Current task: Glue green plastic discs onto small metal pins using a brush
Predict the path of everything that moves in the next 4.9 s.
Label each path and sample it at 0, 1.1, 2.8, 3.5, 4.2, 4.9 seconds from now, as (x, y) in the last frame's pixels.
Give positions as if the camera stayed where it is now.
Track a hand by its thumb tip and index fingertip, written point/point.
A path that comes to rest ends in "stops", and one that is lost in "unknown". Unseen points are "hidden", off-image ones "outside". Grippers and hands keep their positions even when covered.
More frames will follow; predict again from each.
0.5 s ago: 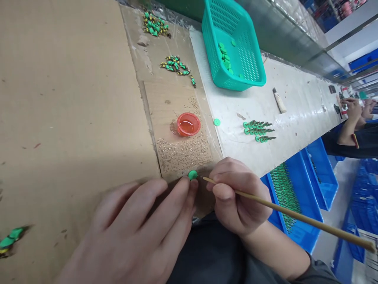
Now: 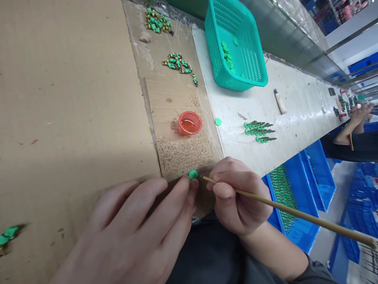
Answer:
thin wooden glue brush: (283, 208) (260, 70) (287, 208) (275, 200) (299, 173) (273, 183)
left hand: (178, 226)/(192, 202) (183, 214)/(195, 190) unknown
right hand: (212, 188)/(212, 197) (201, 80)/(213, 120) (220, 188)/(219, 198) (212, 187)/(212, 196) (263, 168)/(249, 178) (311, 178)/(259, 172)

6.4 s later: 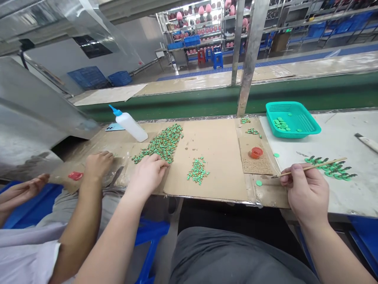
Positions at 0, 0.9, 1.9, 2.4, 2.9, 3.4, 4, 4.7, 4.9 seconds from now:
thin wooden glue brush: (308, 168) (307, 168) (289, 184) (296, 183) (294, 187) (316, 168) (304, 169) stops
small green and gold pin piece: hidden hidden (254, 180) (259, 179) (257, 174) (257, 165) (258, 174) stops
left hand: (170, 168)/(165, 164) (168, 167)/(163, 164) (246, 182)/(247, 171) (244, 184)/(245, 181) (257, 173)/(247, 172) (262, 161)/(247, 167) (255, 173)/(252, 172) stops
right hand: (294, 164)/(288, 173) (293, 164)/(285, 173) (256, 184)/(263, 180) (268, 176)/(270, 178) (280, 177)/(277, 168) (307, 171)/(324, 164) (293, 173)/(291, 179) stops

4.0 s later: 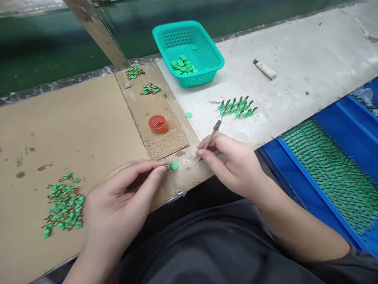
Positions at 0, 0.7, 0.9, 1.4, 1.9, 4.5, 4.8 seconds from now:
thin wooden glue brush: (211, 137) (214, 136) (214, 135) (207, 132) (187, 136) (185, 141) (176, 154)
left hand: (161, 169)/(159, 167) (165, 166)/(162, 163) (167, 166)/(164, 164) (170, 171)/(169, 165) (169, 169)/(168, 163) unknown
right hand: (199, 152)/(201, 159) (200, 152)/(203, 157) (200, 152)/(204, 158) (193, 156)/(198, 161) (175, 157)/(180, 167) (172, 161)/(167, 162) (171, 163)/(167, 168)

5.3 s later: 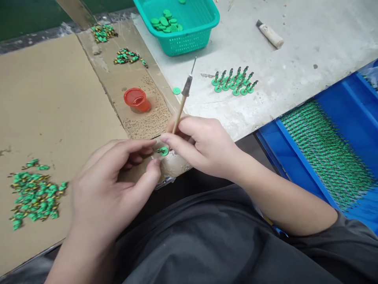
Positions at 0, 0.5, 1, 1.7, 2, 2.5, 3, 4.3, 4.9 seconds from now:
thin wooden glue brush: (182, 103) (180, 112) (154, 116) (202, 109) (200, 115) (196, 118) (194, 121) (179, 130) (248, 126)
green plastic disc: (164, 151) (164, 151) (160, 157) (155, 166) (133, 191) (163, 151) (168, 152) hidden (164, 153)
small green and gold pin piece: (159, 151) (162, 152) (157, 156) (147, 163) (120, 185) (159, 149) (164, 152) hidden (159, 153)
left hand: (156, 159)/(156, 147) (158, 155)/(160, 155) (156, 154)/(158, 158) (140, 158)/(142, 164) (100, 180)/(116, 195) (156, 156)/(161, 156) (157, 157)/(167, 149) (157, 155)/(164, 157) (150, 153)/(154, 156)
right hand: (162, 135)/(173, 149) (157, 147)/(164, 154) (148, 147)/(157, 157) (166, 123)/(185, 134) (165, 127)/(184, 137) (163, 137)/(180, 142) (163, 145)/(175, 145) (152, 156)/(158, 165) (209, 137)/(215, 146)

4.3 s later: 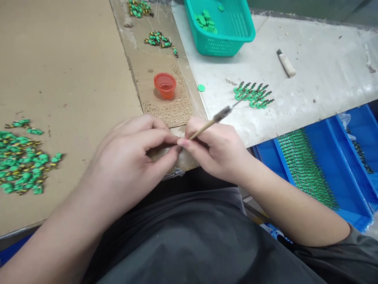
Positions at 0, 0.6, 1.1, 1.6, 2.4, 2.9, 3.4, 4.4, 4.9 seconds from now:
thin wooden glue brush: (210, 124) (268, 134) (259, 160) (284, 161) (281, 164) (251, 151) (233, 217) (208, 38) (199, 40)
green plastic disc: hidden (182, 144) (221, 119) (249, 101) (245, 103) stops
small green and gold pin piece: hidden (180, 142) (223, 115) (254, 95) (251, 100) stops
right hand: (178, 142)/(180, 153) (234, 136)/(233, 147) (240, 159)/(237, 166) (270, 161)/(266, 169) (267, 166)/(263, 175) (254, 177)/(244, 181) (216, 275)/(196, 176) (152, 52)/(172, 78) (147, 59)/(167, 81)

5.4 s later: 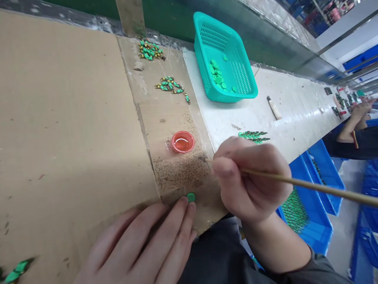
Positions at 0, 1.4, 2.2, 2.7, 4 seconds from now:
thin wooden glue brush: (301, 183) (287, 231) (278, 235) (278, 244) (253, 136)
left hand: (179, 246)/(190, 220) (178, 252)/(194, 223) (179, 260)/(196, 225) (177, 259)/(196, 223) (183, 239)/(190, 217)
right hand: (210, 163)/(225, 183) (220, 204)/(227, 224) (212, 210)/(222, 231) (208, 216)/(219, 231) (200, 136)/(210, 155)

